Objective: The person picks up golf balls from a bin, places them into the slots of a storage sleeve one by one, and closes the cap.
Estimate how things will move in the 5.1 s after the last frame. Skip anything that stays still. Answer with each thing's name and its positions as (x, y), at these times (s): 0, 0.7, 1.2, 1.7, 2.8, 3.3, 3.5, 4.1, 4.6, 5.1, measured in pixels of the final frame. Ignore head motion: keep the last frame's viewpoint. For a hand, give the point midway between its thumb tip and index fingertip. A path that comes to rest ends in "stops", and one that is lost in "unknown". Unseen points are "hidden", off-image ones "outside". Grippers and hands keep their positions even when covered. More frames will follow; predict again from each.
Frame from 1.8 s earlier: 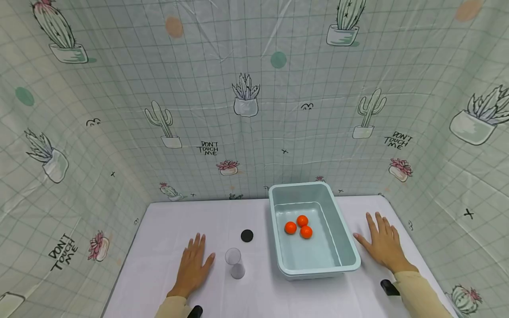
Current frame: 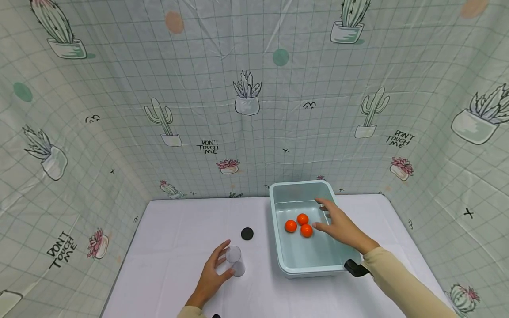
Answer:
orange golf ball: (306, 231) (306, 231) (306, 231) (305, 230) (304, 237) (304, 227) (305, 223) (300, 222) (286, 230) (270, 235)
left hand: (236, 251) (241, 256) (241, 258) (242, 258) stops
right hand: (315, 210) (308, 218) (308, 224) (308, 228) (304, 237) (303, 227) (306, 223) (300, 222) (286, 230) (271, 235)

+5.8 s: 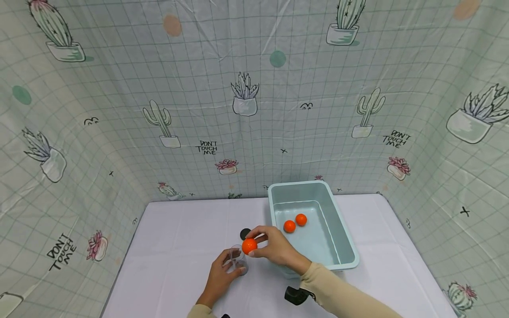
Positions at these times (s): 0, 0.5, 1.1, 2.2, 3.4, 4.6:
orange golf ball: (250, 246) (244, 248) (239, 251) (239, 263) stops
right hand: (250, 245) (245, 247) (240, 249) (242, 247) (294, 210) (291, 223)

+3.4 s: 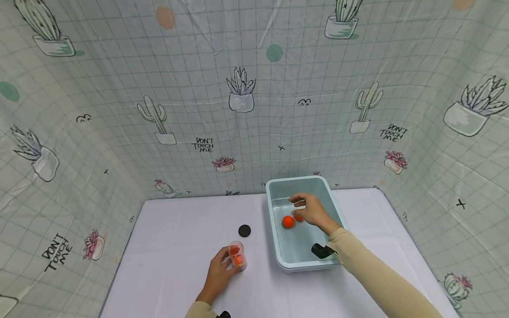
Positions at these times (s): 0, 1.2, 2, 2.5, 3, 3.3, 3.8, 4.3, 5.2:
orange golf ball: (288, 222) (287, 222) (284, 227) (288, 220) (295, 214) (298, 218) (291, 218) (278, 223) (245, 241)
right hand: (292, 206) (289, 219) (284, 225) (289, 220) (294, 215) (297, 218) (292, 218) (278, 222) (245, 240)

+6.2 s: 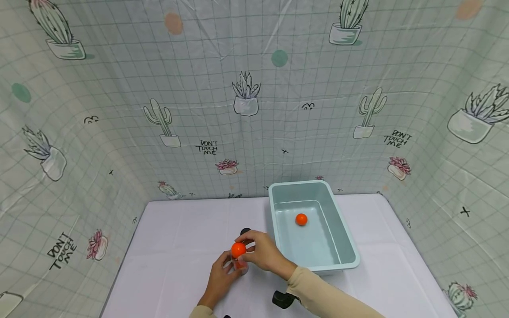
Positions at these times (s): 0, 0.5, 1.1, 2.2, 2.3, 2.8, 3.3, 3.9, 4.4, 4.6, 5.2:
orange golf ball: (301, 219) (301, 219) (301, 219) (301, 219) (301, 219) (301, 219) (301, 219) (300, 220) (296, 211) (294, 211) (280, 214)
right hand: (241, 248) (244, 245) (271, 220) (297, 204) (296, 205) (299, 212) (301, 216) (300, 219) (296, 211) (295, 210) (280, 213)

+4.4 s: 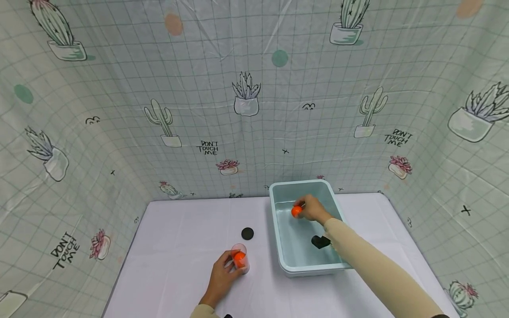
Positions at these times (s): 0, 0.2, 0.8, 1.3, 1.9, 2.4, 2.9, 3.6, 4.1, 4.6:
orange golf ball: (297, 211) (295, 211) (281, 214) (259, 230) (242, 245) (239, 249) (239, 251) (235, 255) stops
right hand: (297, 210) (295, 210) (281, 213) (260, 230) (243, 244) (240, 247) (239, 248) (244, 239) (245, 233) (247, 231)

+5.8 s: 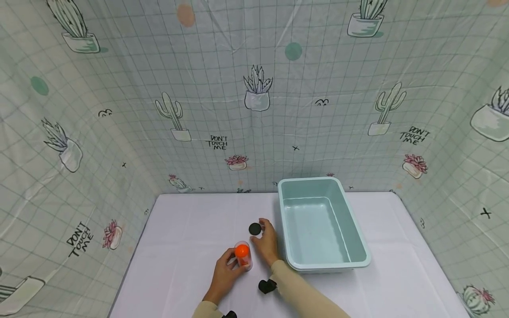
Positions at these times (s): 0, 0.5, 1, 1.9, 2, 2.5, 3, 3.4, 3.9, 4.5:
round black cap: (254, 229) (255, 229) (256, 228) (259, 232) (258, 232) (256, 235) (252, 239) (248, 242) stops
right hand: (257, 226) (256, 226) (258, 226) (259, 229) (258, 229) (256, 232) (251, 237) stops

